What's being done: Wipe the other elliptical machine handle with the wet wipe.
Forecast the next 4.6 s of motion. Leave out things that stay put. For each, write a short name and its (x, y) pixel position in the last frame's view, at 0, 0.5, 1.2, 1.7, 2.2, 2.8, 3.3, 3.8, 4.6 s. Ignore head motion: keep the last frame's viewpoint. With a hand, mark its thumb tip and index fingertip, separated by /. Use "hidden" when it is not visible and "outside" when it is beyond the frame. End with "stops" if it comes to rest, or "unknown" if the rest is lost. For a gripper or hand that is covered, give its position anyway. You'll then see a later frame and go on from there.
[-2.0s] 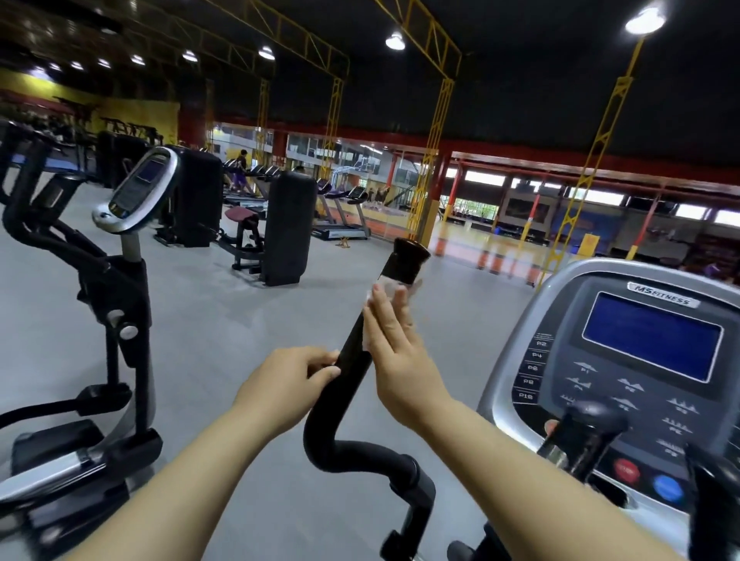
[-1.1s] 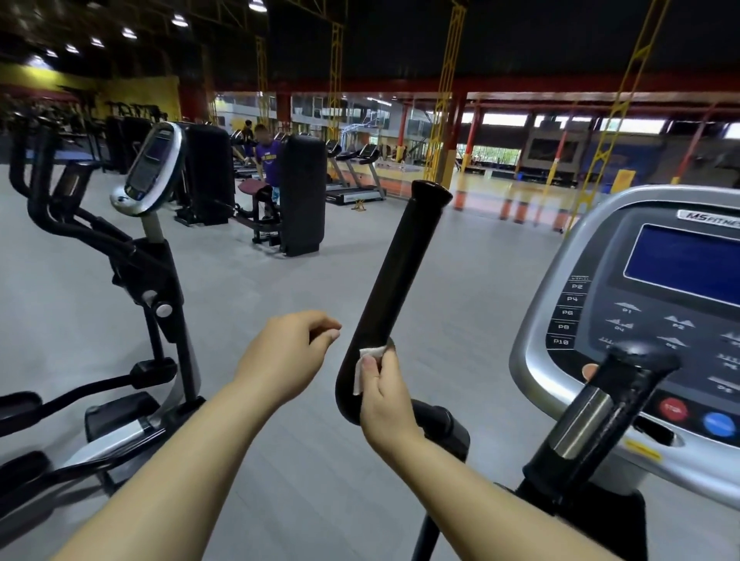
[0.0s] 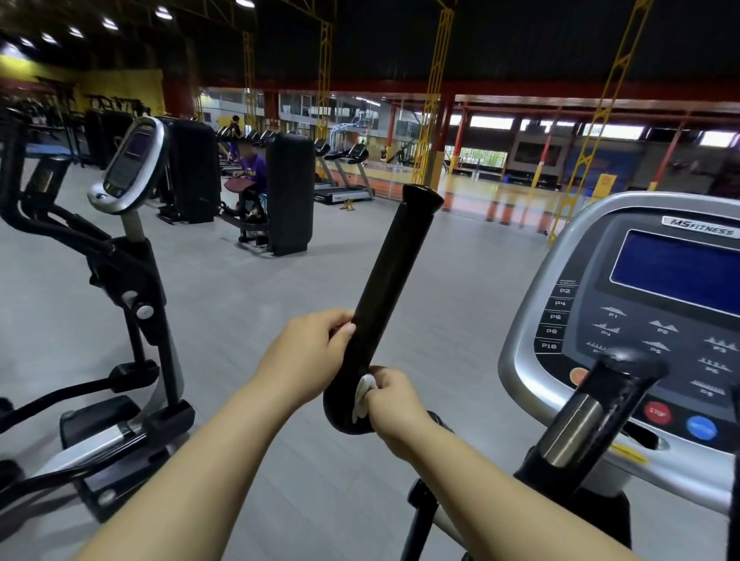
white wet wipe: (363, 394) (445, 201) (426, 173) hidden hidden (397, 325) (445, 211) (385, 339) (408, 490)
left hand: (349, 323)/(364, 315) (380, 284)/(376, 272) (371, 298)/(369, 286) (313, 355)/(311, 358) (265, 376)/(263, 379) (318, 354)/(318, 355) (373, 307)/(369, 281) (360, 322)/(363, 292) (345, 473)/(340, 473)
right hand: (369, 395)/(349, 394) (444, 209)/(423, 200) (429, 178)/(411, 181) (343, 330)/(350, 323) (335, 361)/(346, 369) (405, 328)/(410, 299) (455, 200)/(448, 187) (388, 339)/(368, 309) (421, 492)/(394, 484)

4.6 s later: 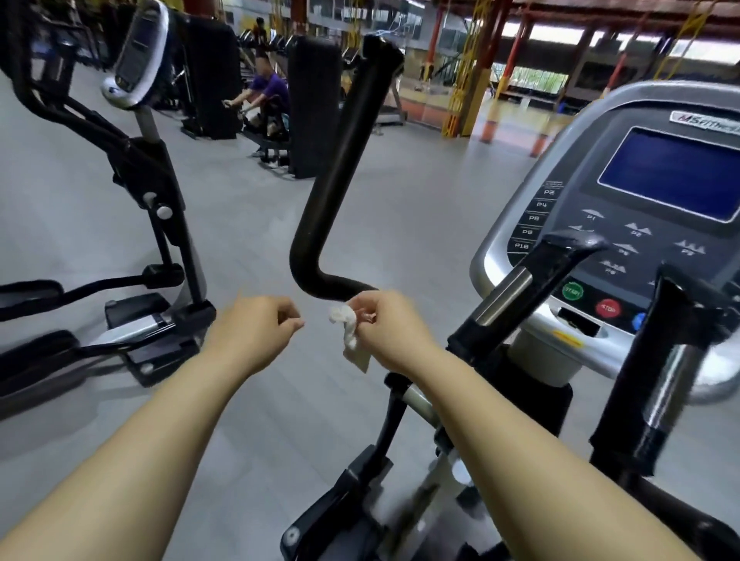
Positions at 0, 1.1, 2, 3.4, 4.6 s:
white wet wipe: (349, 332) outside outside outside (577, 267)
left hand: (300, 317)/(298, 320) (420, 549)/(417, 528) outside outside (555, 279)/(547, 275)
right hand: (360, 335)/(338, 326) outside outside outside (581, 265)/(574, 268)

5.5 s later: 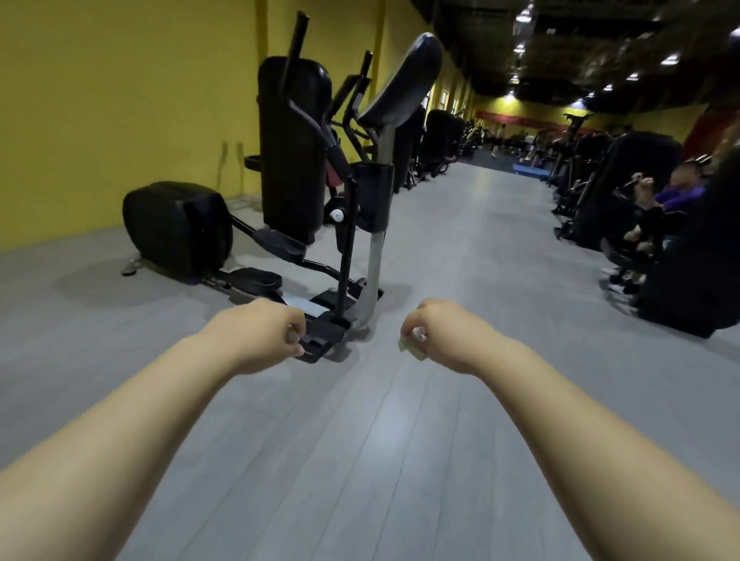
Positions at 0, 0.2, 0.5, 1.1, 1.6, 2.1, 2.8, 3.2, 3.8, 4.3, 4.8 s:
white wet wipe: (413, 344) (362, 283) (302, 222) (225, 183) (221, 173) (231, 162) (269, 166) (293, 161) (310, 149) (301, 102) (287, 27)
left hand: (306, 340)/(302, 331) (280, 290)/(280, 282) (248, 229)/(247, 225) (177, 184)/(176, 181) (178, 168)/(179, 167) (201, 155)/(202, 154) (259, 160)/(263, 161) (289, 158)/(293, 160) (315, 146)/(313, 143) (311, 102)/(314, 103) (289, 44)/(296, 45)
right hand: (429, 333)/(410, 343) (364, 276)/(355, 284) (300, 213)/(296, 216) (230, 182)/(222, 182) (222, 171)/(220, 173) (232, 159)/(231, 160) (270, 161)/(273, 164) (293, 159)/(296, 161) (311, 150)/(308, 148) (300, 98)/(305, 99) (284, 32)/(284, 25)

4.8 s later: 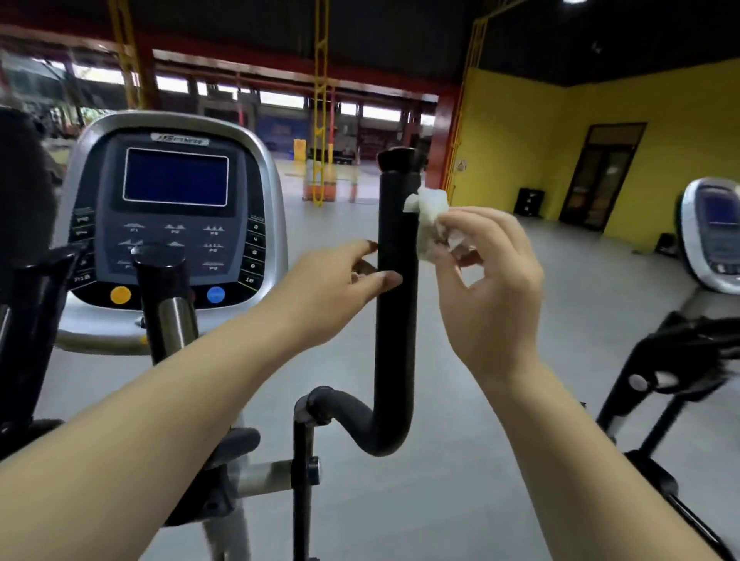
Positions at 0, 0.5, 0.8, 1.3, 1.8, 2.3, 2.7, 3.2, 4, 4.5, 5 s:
white wet wipe: (429, 220) (409, 141) (375, 155) (373, 148) (397, 164) (397, 214) (393, 309) (405, 341) (428, 194) (425, 362) (429, 190)
left hand: (405, 273)/(395, 261) (414, 280)/(393, 271) (411, 275)/(400, 266) (408, 280)/(393, 263) (408, 291)/(397, 266) (389, 289)/(399, 256) (375, 284)/(391, 260) (388, 311)/(389, 269) (381, 263)/(387, 245) (392, 242)/(388, 241) (391, 243)/(395, 222)
right hand: (440, 242)/(443, 218) (420, 136)/(391, 121) (375, 145)/(351, 157) (377, 121)/(372, 164) (412, 176)/(410, 132) (412, 225)/(407, 202) (399, 308)/(395, 310) (427, 351)/(414, 340) (448, 205)/(425, 175) (432, 369)/(419, 373) (435, 201)/(411, 184)

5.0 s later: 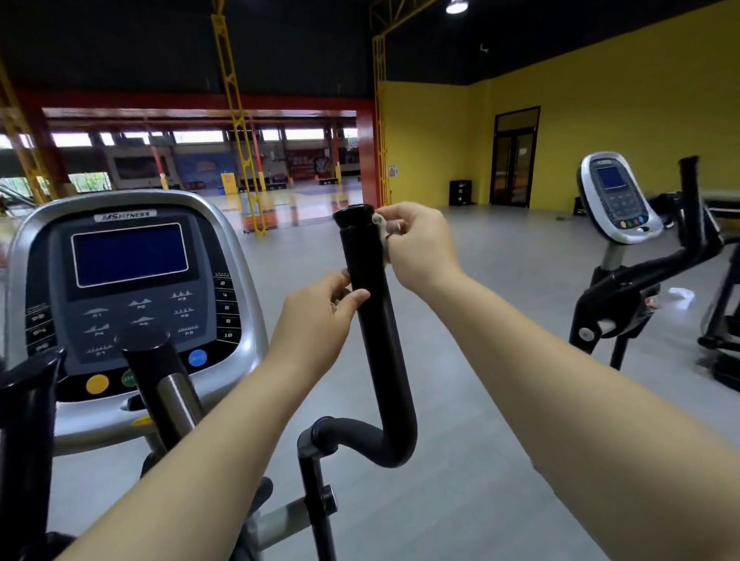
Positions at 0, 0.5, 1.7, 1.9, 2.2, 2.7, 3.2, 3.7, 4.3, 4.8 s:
white wet wipe: (383, 230) (419, 407) (355, 310) (344, 294) (364, 375) (372, 339) (370, 204) hidden hidden hidden
left hand: (363, 282)/(361, 262) (363, 308)/(359, 276) (295, 359)/(296, 355) (301, 362)/(301, 358) (318, 378)/(320, 371) (330, 340)/(334, 332) (361, 248)/(343, 208) (358, 254)/(335, 200) (360, 275)/(348, 235) (362, 295)/(357, 269)
right hand: (389, 237)/(367, 229) (418, 412)/(415, 419) (396, 415)/(401, 429) (360, 301)/(360, 304) (374, 390)/(378, 398) (386, 320)/(378, 324) (355, 217)/(353, 213) (362, 221)/(349, 268) (371, 275)/(355, 314) (392, 346)/(383, 379)

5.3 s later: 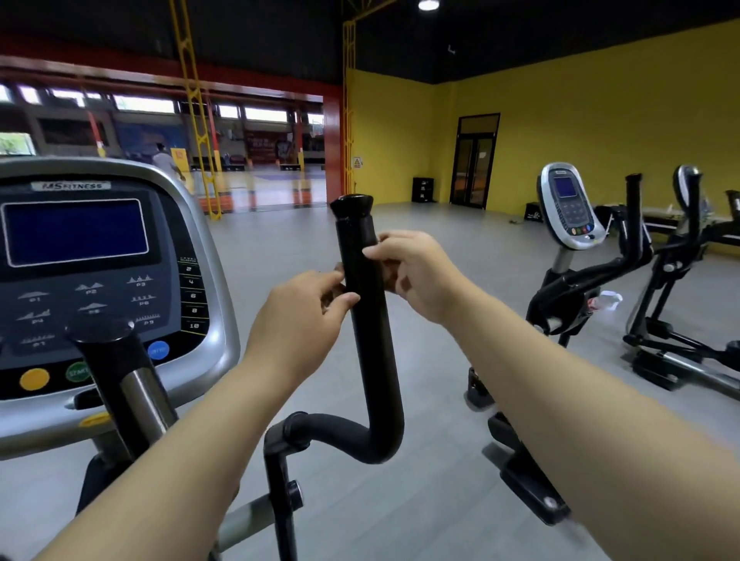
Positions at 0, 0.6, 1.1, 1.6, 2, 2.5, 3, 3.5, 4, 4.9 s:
white wet wipe: hidden hidden hidden (353, 347) (210, 363) (71, 314) (107, 330) (105, 417) (125, 479) (119, 336)
left hand: (355, 287)/(349, 269) (334, 287)/(338, 270) (352, 329)/(354, 287) (266, 401)/(273, 394) (129, 415)/(136, 415) outside outside outside outside outside/(7, 400)
right hand: (366, 261)/(352, 261) (345, 261)/(339, 312) (353, 398)/(366, 402) (349, 351)/(335, 330) (204, 363)/(181, 351) (78, 334)/(71, 331) (111, 350)/(88, 333) (123, 433)/(118, 434) (153, 485)/(146, 483) (140, 365)/(118, 357)

